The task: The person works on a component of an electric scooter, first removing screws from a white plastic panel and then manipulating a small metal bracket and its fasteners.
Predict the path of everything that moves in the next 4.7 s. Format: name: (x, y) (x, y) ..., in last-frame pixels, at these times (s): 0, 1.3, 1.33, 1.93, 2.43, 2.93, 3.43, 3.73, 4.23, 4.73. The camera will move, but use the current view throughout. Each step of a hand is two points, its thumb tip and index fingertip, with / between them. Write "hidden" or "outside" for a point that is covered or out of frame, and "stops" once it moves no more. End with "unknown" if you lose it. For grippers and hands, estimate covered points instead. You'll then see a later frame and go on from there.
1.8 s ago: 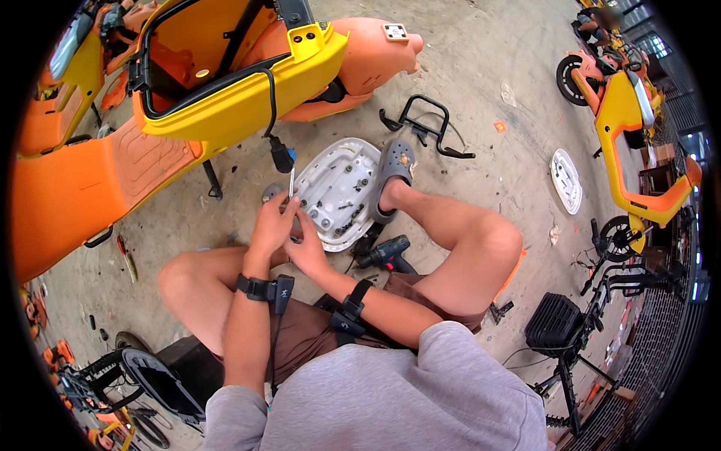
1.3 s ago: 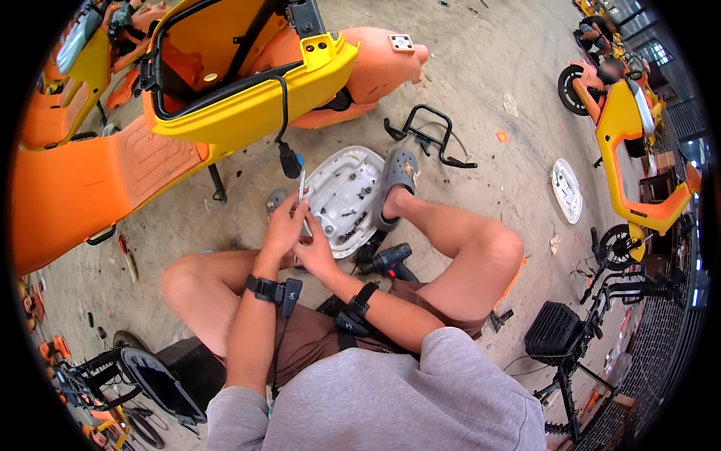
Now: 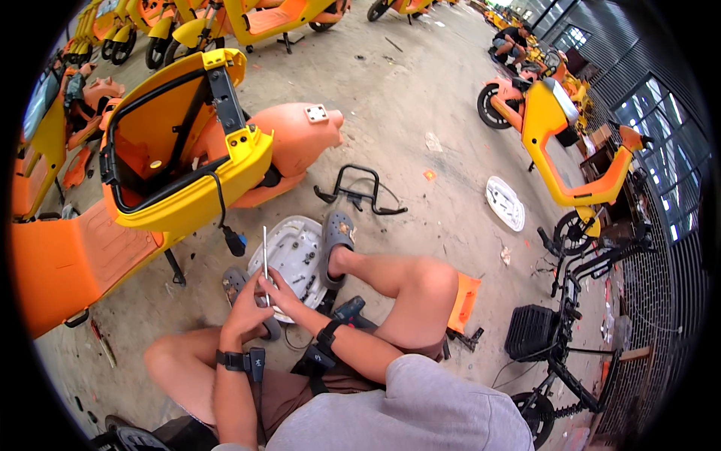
silver socket wrench: (266, 264) (273, 273) (274, 271) (256, 282) (261, 285) (260, 287) (260, 287) (245, 275) stops
left hand: (271, 311)/(261, 269) (274, 289)/(272, 273) (275, 288)/(273, 273) (260, 293)/(261, 274) (249, 283)/(249, 267) (248, 274)/(249, 271) (255, 265)/(255, 261) (246, 265)/(223, 248) (252, 277)/(234, 262) (248, 276)/(240, 265)
right hand: (258, 280)/(262, 269) (285, 278)/(269, 260) (285, 278)/(268, 263) (265, 281)/(270, 270) (271, 291)/(275, 276) (265, 298)/(271, 296) (257, 296)/(258, 297) (258, 293)/(257, 296) (257, 291)/(255, 290) (256, 291)/(253, 286)

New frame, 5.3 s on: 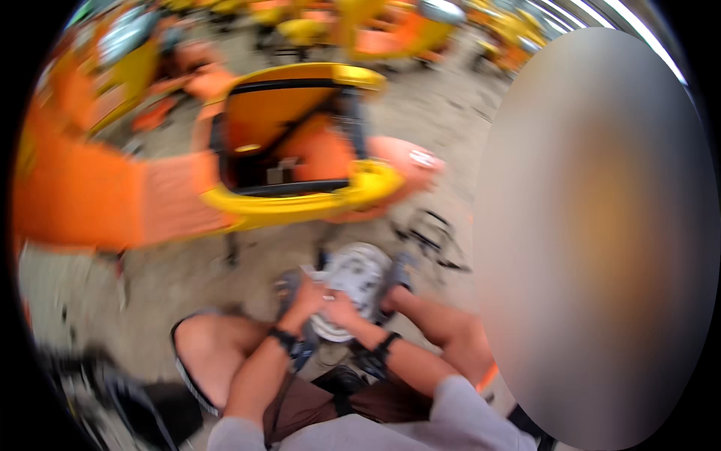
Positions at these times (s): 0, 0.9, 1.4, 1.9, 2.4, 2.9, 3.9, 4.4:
silver socket wrench: (326, 294) (335, 275) (340, 278) (352, 282) (350, 290) (350, 310) (343, 306) (332, 303)
left hand: (324, 288)/(321, 284) (343, 282)/(324, 263) (343, 283)/(327, 262) (360, 292)/(354, 277) (351, 324)/(343, 298) (355, 323)/(350, 306) (331, 321)/(336, 313) (331, 311)/(325, 310)
right hand: (318, 300)/(321, 294) (335, 294)/(337, 303) (332, 294)/(332, 301) (340, 297)/(335, 300) (341, 288)/(329, 295) (347, 288)/(339, 295) (362, 270)/(350, 271) (346, 264)/(336, 266)

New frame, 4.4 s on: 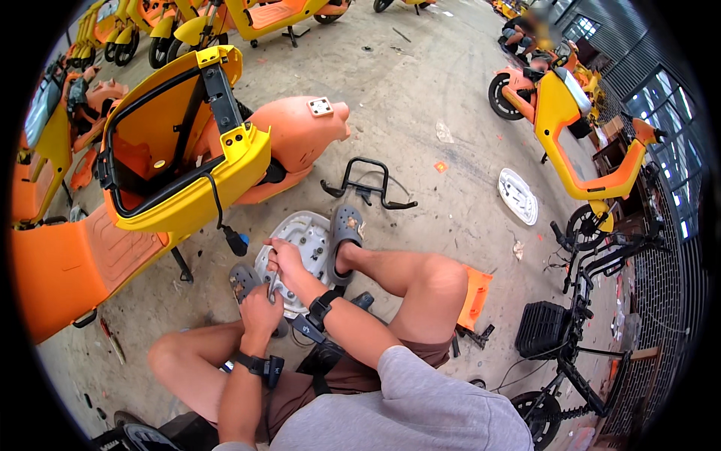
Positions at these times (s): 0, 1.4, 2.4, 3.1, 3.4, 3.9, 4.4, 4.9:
silver socket wrench: (274, 282) (279, 288) (267, 292) (276, 285) (275, 281) (269, 278) (249, 277) (235, 285)
left hand: (275, 291)/(270, 291) (279, 298)/(269, 295) outside (252, 289)/(249, 285) (253, 270)/(251, 272) (253, 270)/(217, 262) (240, 266)/(216, 258) (237, 272)/(233, 267)
right hand: (274, 238)/(265, 243) (290, 252)/(278, 255) (290, 245)/(279, 249) (295, 242)/(284, 245) (297, 253)/(285, 255) (295, 260)/(285, 263) (292, 260)/(285, 262) (277, 293)/(271, 297)

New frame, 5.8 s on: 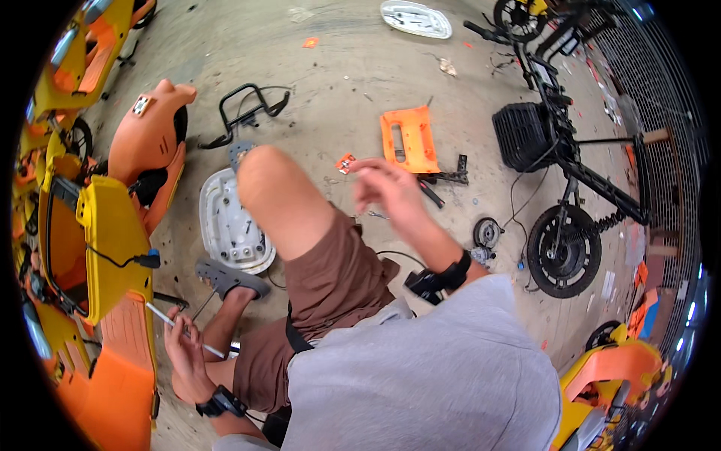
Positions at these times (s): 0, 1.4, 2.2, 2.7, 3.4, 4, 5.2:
orange plastic panel with slot: (409, 140) (409, 140) (409, 183) (418, 255) (434, 252) stops
left hand: (177, 316)/(176, 307) (263, 402)/(256, 404) (278, 382)/(271, 379) (285, 382)/(279, 377) (301, 382)/(297, 377) (248, 407)/(247, 407) (215, 152)/(211, 150)
right hand: (365, 173)/(352, 173) (412, 225)/(418, 229) (437, 216)/(442, 210) (456, 265)/(459, 257) (400, 232)/(401, 226) (414, 184)/(417, 179) (412, 208)/(410, 207)

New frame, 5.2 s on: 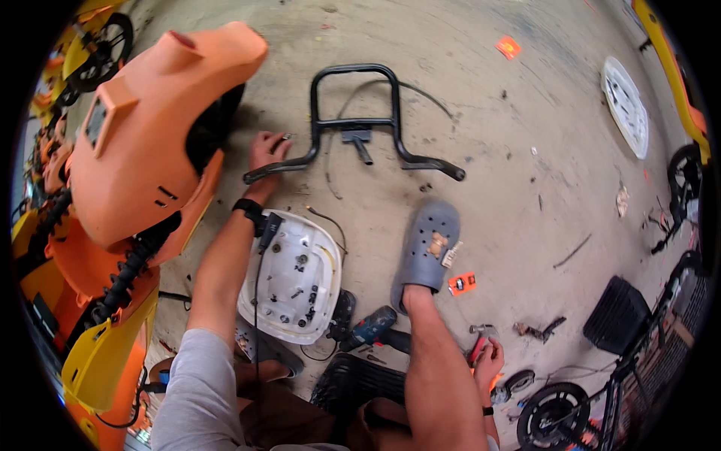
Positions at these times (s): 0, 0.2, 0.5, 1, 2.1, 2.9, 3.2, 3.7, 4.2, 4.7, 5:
black metal bracket with spring: (540, 331) (540, 331) (538, 327) (538, 330) outside (168, 426) (163, 413) (161, 415) (161, 424) (161, 428) (165, 430)
small silver bolt with nut: (286, 138) (254, 152) hidden hidden hidden outside outside (206, 441) (210, 443) (218, 449) outside
left hand: (284, 145)/(278, 136) (252, 162)/(256, 160) (220, 190)/(224, 194) (164, 324)/(174, 315) (171, 436)/(178, 431) outside/(195, 441) outside/(199, 444) (210, 447)/(198, 432) (217, 444)/(200, 440) (222, 450)/(205, 446) outside
right hand: (490, 343)/(489, 337) (517, 339)/(518, 334) (546, 328)/(535, 335) (538, 328)/(533, 328) outside (218, 450)/(203, 437) (220, 441)/(205, 426) (229, 442)/(205, 421) outside/(215, 435) outside/(222, 440) outside/(227, 444)

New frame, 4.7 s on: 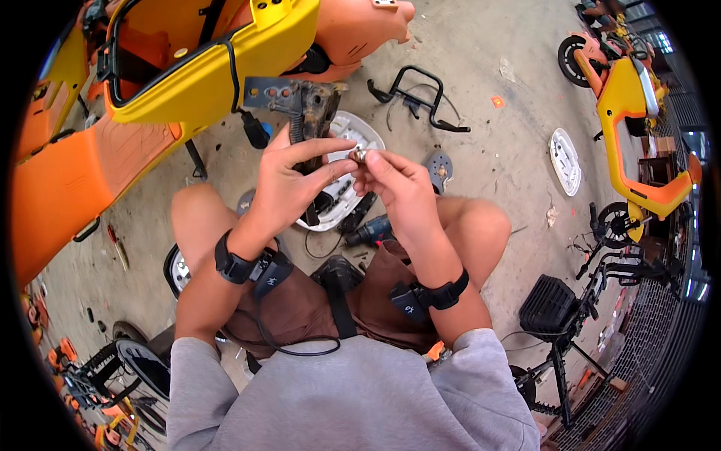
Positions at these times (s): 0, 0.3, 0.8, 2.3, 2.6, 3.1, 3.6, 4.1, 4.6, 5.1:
orange plastic panel with slot: (435, 351) (435, 351) (435, 351) (435, 351) (435, 351) (435, 351) (435, 351) (435, 351) (477, 357) (456, 359)
black metal bracket with spring: (306, 110) (313, 113) (296, 115) hidden hidden (307, 114) (296, 133) (296, 148) (281, 155) (284, 154)
gray cordless impact wrench: hidden hidden hidden (468, 371) (468, 371) (451, 364) (427, 344) stops
left hand: (349, 167)/(349, 147) (350, 170)/(354, 152) (342, 166)/(344, 149) (323, 118)/(328, 107) (309, 132)/(316, 120) (316, 127)/(319, 113) (315, 129)/(317, 116) (318, 138)/(321, 125) (300, 141)/(304, 125) (303, 148)/(307, 134)
right hand: (374, 156)/(355, 158) (374, 155)/(355, 165) (358, 161)/(349, 157) (351, 117)/(350, 118) (454, 169)/(446, 160) (446, 374)/(440, 376) (411, 365)/(411, 367) (414, 359)/(415, 362) (415, 357)/(413, 363) (405, 371)/(399, 377)

